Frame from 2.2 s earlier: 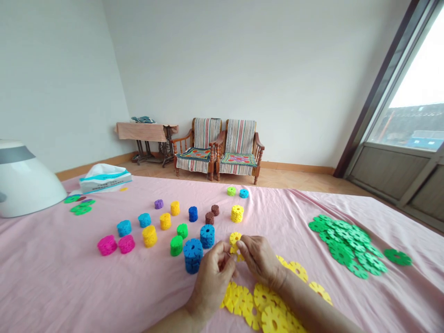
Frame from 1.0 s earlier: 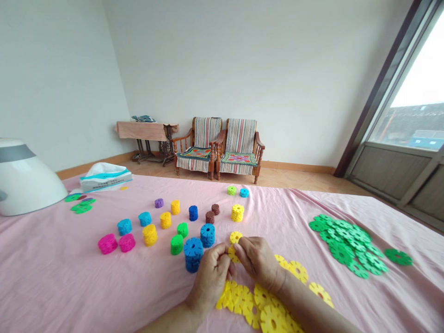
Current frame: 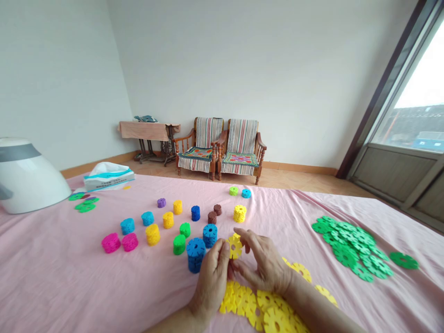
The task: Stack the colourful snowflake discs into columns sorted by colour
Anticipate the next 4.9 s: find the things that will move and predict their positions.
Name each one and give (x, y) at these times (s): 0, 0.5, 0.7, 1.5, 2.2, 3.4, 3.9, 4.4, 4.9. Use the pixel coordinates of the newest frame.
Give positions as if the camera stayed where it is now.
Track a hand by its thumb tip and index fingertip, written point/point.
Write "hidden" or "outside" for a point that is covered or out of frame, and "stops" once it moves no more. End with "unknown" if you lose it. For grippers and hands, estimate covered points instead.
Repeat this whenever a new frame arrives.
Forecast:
yellow snowflake disc: (234, 248) (237, 241) (236, 243) (234, 245) (245, 230) (239, 238) stops
left hand: (230, 245)/(229, 245) (234, 245)/(235, 257) (236, 245)/(234, 259) (229, 247)/(223, 240) (241, 260)/(239, 270) (238, 253)/(236, 264) (239, 255)/(238, 266) (244, 273)/(245, 276) (254, 316)/(258, 301)
right hand: (239, 263)/(237, 233) (240, 252)/(239, 239) (240, 255)/(239, 244) (234, 258)/(234, 236) (244, 234)/(247, 227) (239, 244)/(240, 236) (238, 244)/(240, 235) (253, 222)/(251, 230) (251, 225)/(250, 233)

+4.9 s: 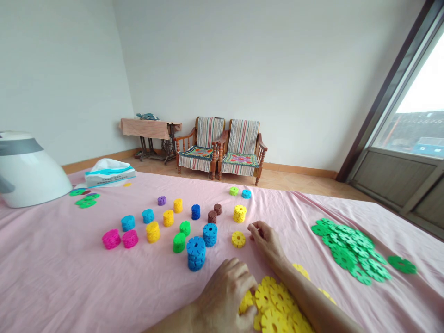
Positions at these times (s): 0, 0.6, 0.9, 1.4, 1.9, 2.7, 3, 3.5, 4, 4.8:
yellow snowflake disc: hidden (241, 297) (242, 297) (234, 275) (227, 277) (234, 248) (244, 229) (239, 236) stops
left hand: (252, 316)/(257, 301) (253, 317)/(242, 293) (252, 309)/(250, 297) (240, 252)/(241, 257) (239, 250)/(237, 254) (235, 242)/(232, 254) (233, 242)/(234, 254) (234, 245)/(234, 256) stops
right hand: (251, 225)/(250, 233) (251, 228)/(250, 235) (250, 232)/(249, 238) (243, 249)/(243, 251) (236, 283)/(232, 279) (235, 264)/(232, 237) (242, 237)/(244, 222) (238, 242)/(238, 230) (239, 242)/(238, 232) (243, 234)/(242, 229)

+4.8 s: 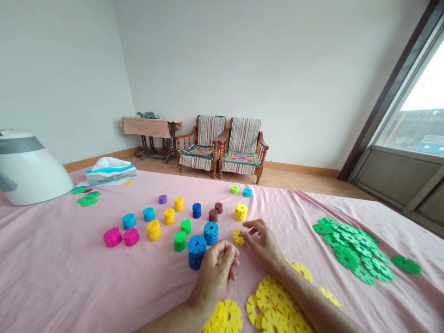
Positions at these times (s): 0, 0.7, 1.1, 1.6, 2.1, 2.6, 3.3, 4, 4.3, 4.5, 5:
yellow snowflake disc: hidden hidden hidden hidden hidden hidden hidden (256, 247) (259, 249) (257, 238) (241, 233)
pile of yellow snowflake discs: (273, 303) (273, 303) (273, 303) (291, 323) (295, 309) (281, 282) (281, 272) (272, 275) stops
left hand: (238, 245)/(237, 257) (256, 269)/(255, 281) outside/(239, 310) outside/(280, 306) (293, 311)/(282, 261) outside (264, 332)/(272, 292) (261, 304)/(260, 293) (253, 294)/(256, 292) (251, 292)/(254, 293) (251, 294)/(253, 295)
right hand: (244, 232)/(243, 227) (263, 215)/(262, 229) (265, 214)/(263, 228) (294, 269)/(290, 247) (279, 259)/(273, 243) (308, 223)/(295, 230) (286, 236)/(283, 239) (258, 253)/(252, 241) (263, 257)/(257, 246) (258, 246)/(256, 237) (241, 239)/(242, 231)

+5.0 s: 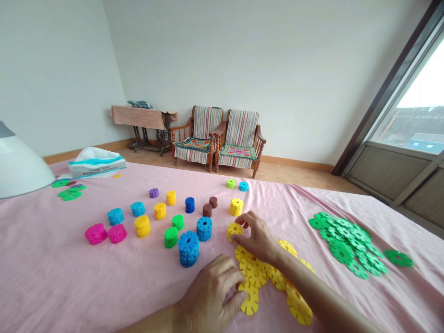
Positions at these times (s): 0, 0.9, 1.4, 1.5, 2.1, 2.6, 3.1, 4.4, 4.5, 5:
yellow snowflake disc: hidden (257, 246) (242, 224) (239, 224) (234, 229) (232, 228) (232, 228) (232, 228) (232, 228) hidden
yellow snowflake disc: hidden hidden hidden hidden hidden hidden (263, 259) (231, 250) (234, 244) (234, 227)
left hand: (245, 294)/(247, 295) (244, 292)/(246, 296) (243, 292)/(248, 294) (243, 292)/(247, 295) (241, 293)/(246, 296) (241, 291)/(248, 295) (241, 290)/(248, 296) (230, 246)/(228, 264) (230, 247)/(229, 265) (237, 257)/(235, 274)
right hand: (236, 236)/(237, 227) (262, 255)/(252, 244) (243, 231)/(244, 221) (240, 231)/(241, 221) (235, 237)/(236, 228) (268, 258)/(257, 245) (275, 270)/(258, 254) (239, 266)/(229, 246) (240, 255)/(232, 237) (235, 236)/(235, 223)

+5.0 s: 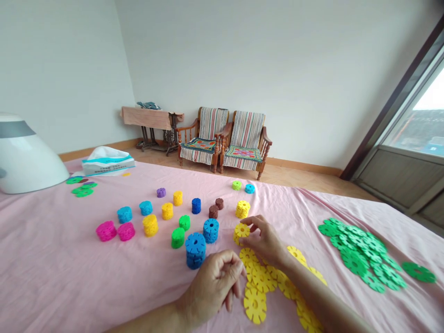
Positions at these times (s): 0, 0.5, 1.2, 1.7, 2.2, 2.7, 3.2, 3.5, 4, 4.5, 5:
yellow snowflake disc: hidden hidden hidden (258, 268) (240, 255) (250, 223) (242, 231) stops
yellow snowflake disc: hidden hidden hidden hidden hidden hidden hidden hidden (255, 269) (252, 258) (240, 253)
left hand: (245, 261)/(242, 278) (248, 263)/(244, 280) (246, 269)/(241, 283) (245, 268)/(242, 279) (241, 253)/(235, 268) (243, 256)/(236, 272) (244, 259)/(238, 276) (244, 260)/(237, 271) (243, 263)/(238, 269) (248, 264)/(238, 278) (239, 250)/(233, 266)
right hand: (242, 239)/(242, 225) (242, 241)/(241, 227) (269, 284)/(258, 262) (269, 273)/(259, 264) (249, 271)/(236, 250) (248, 232)/(247, 219) (241, 240)/(241, 226) (247, 231)/(248, 228) (262, 280)/(254, 263) (250, 260)/(248, 255) (251, 268)/(234, 246)

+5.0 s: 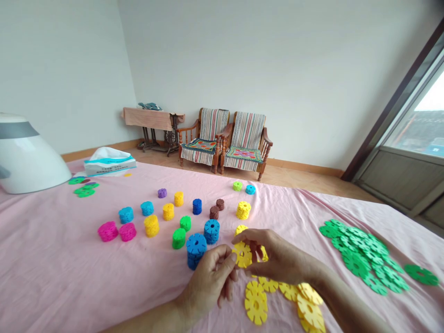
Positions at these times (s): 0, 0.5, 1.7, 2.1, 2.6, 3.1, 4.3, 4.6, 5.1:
yellow snowflake disc: (241, 254) (247, 227) (242, 230) (242, 230) (242, 230) (242, 230) hidden hidden hidden
yellow snowflake disc: hidden hidden (250, 259) (250, 261) (247, 257) (241, 256) (243, 229) stops
left hand: (240, 251)/(234, 267) (244, 259)/(238, 272) (243, 263)/(239, 272) (242, 264)/(240, 270) (244, 260)/(237, 272) (239, 252)/(234, 268) (245, 259)/(237, 273) stops
right hand: (252, 269)/(235, 247) (247, 235)/(246, 222) (259, 268)/(256, 257) (253, 272)/(251, 259) (254, 260)/(248, 254) (249, 271)/(237, 252) (243, 237)/(242, 226) (247, 231)/(247, 224) (259, 268)/(253, 254)

